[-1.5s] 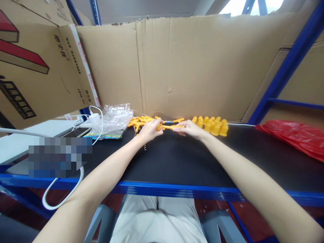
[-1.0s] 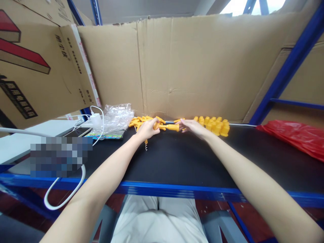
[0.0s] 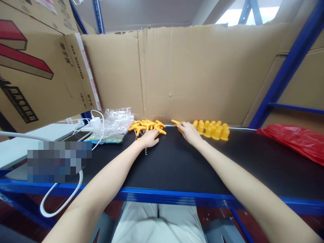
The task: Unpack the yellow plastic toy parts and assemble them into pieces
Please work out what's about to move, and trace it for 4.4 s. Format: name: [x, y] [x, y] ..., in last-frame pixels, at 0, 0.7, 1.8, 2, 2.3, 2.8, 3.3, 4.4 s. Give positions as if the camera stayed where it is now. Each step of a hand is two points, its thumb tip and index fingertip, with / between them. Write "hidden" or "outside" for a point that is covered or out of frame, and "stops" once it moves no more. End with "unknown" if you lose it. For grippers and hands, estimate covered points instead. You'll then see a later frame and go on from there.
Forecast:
yellow T-handle corkscrew: [160, 131] [159, 131] [163, 140] [162, 140] [162, 140] [160, 137] [162, 131] [161, 130]
yellow plastic sleeve: hidden hidden [198, 135] [193, 134] [183, 139] [179, 137] [175, 132] [176, 131]
left hand: [158, 139]/[160, 135] [158, 135]/[161, 135] [163, 143]/[167, 135] [162, 142]/[162, 137] [161, 142]/[159, 140] [160, 137]/[158, 136] [161, 133]/[161, 131] [160, 133]/[162, 129]
right hand: [180, 129]/[176, 127] [188, 126]/[183, 122] [191, 141]/[197, 138] [191, 141]/[192, 137] [187, 142]/[183, 140] [181, 140]/[179, 136] [175, 135]/[172, 131] [176, 135]/[175, 131]

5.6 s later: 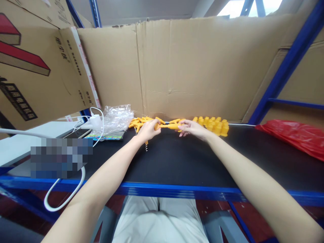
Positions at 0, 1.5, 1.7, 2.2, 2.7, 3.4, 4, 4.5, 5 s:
yellow T-handle corkscrew: [159, 126] [160, 127] [160, 126] [160, 127] [160, 127] [159, 127] [176, 116] [174, 121] [170, 123]
yellow plastic sleeve: [174, 126] [174, 127] [174, 126] [173, 127] [173, 127] [173, 128] [185, 120] [174, 127] [173, 128]
left hand: [159, 129]/[160, 125] [160, 129]/[160, 125] [159, 129]/[160, 125] [159, 129]/[161, 125] [159, 129]/[161, 125] [159, 129]/[160, 125] [149, 131]/[151, 132] [151, 133]/[151, 133] [151, 136]/[153, 135]
right hand: [177, 127]/[178, 126] [179, 120]/[177, 129] [180, 120]/[178, 125] [178, 127]/[178, 126] [178, 126]/[178, 128] [176, 124]/[176, 129] [181, 122]/[183, 117] [176, 129]/[173, 126] [190, 123]/[186, 119]

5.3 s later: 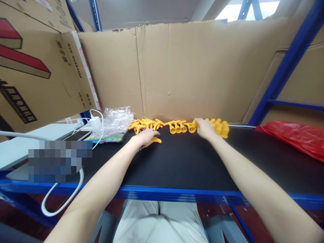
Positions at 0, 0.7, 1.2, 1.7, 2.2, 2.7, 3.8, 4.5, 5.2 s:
yellow T-handle corkscrew: [152, 140] [160, 144] [164, 142] [160, 137] [158, 135] [161, 131] [160, 129] stops
yellow plastic sleeve: hidden [198, 127] [200, 135] [190, 136] [180, 134] [175, 131] [176, 128] stops
left hand: [150, 140]/[159, 135] [155, 144]/[164, 143] [160, 142]/[169, 139] [156, 140]/[158, 137] [155, 139]/[157, 134] [159, 135]/[161, 130] [159, 132]/[161, 127] stops
right hand: [199, 127]/[195, 119] [200, 126]/[198, 124] [197, 133]/[198, 130] [189, 140]/[189, 134] [184, 137]/[180, 134] [176, 134]/[173, 131] [179, 124]/[179, 128] [178, 122]/[179, 132] [177, 124]/[178, 130]

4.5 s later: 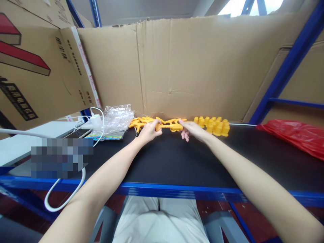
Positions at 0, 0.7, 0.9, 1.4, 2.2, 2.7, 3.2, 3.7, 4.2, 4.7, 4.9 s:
yellow T-handle corkscrew: [160, 126] [160, 125] [160, 125] [161, 126] [160, 124] [161, 125] [161, 125] [161, 125] [165, 118] [182, 116] [185, 118]
yellow plastic sleeve: [176, 126] [175, 125] [175, 125] [174, 125] [175, 123] [175, 124] [175, 125] [175, 125] [180, 118] [188, 123] [189, 125]
left hand: [160, 130]/[161, 125] [159, 129]/[160, 124] [159, 129]/[161, 124] [160, 129]/[160, 124] [160, 128]/[160, 122] [160, 128]/[161, 123] [160, 129]/[161, 123] [160, 128]/[161, 123] [159, 126]/[159, 114] [149, 134]/[153, 131] [149, 134]/[153, 132]
right hand: [179, 120]/[179, 130] [178, 122]/[178, 128] [178, 121]/[178, 128] [177, 126]/[178, 126] [178, 125]/[179, 126] [178, 121]/[179, 128] [178, 120]/[177, 128] [177, 120]/[176, 128] [184, 116]/[184, 119] [187, 124]/[187, 119] [188, 126]/[188, 121]

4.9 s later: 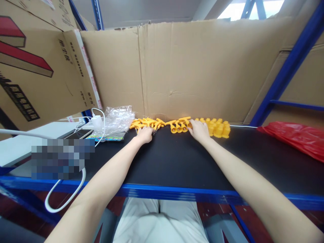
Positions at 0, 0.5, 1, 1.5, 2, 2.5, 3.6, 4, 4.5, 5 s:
yellow T-handle corkscrew: hidden [154, 127] [155, 127] [159, 131] [160, 130] [164, 132] [162, 136] [163, 134] [161, 131] [160, 129]
yellow plastic sleeve: hidden hidden [211, 130] [209, 131] [209, 134] [201, 136] [184, 137] [178, 135] [177, 131] [175, 129]
left hand: [149, 135]/[154, 134] [152, 134]/[158, 130] [154, 135]/[157, 135] [157, 136]/[153, 138] [155, 135]/[157, 135] [166, 135]/[162, 140] [158, 137]/[161, 135] [160, 135]/[164, 133] [160, 134]/[162, 130] [160, 132]/[161, 127]
right hand: [189, 127]/[189, 123] [188, 131]/[187, 126] [188, 132]/[189, 124] [207, 125]/[207, 123] [204, 131]/[207, 129] [198, 138]/[197, 134] [188, 140]/[185, 137] [178, 138]/[176, 135] [177, 135]/[174, 129] [178, 128]/[178, 131]

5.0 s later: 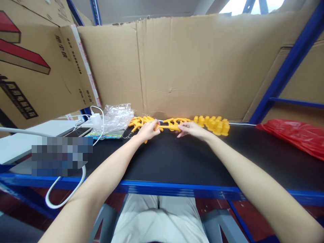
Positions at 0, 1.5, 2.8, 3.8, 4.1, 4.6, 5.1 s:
right hand: [177, 126]/[177, 129] [178, 125]/[178, 125] [177, 126]/[180, 127] [175, 122]/[176, 122] [177, 127]/[176, 120] [176, 126]/[176, 127] [177, 119]/[175, 128]

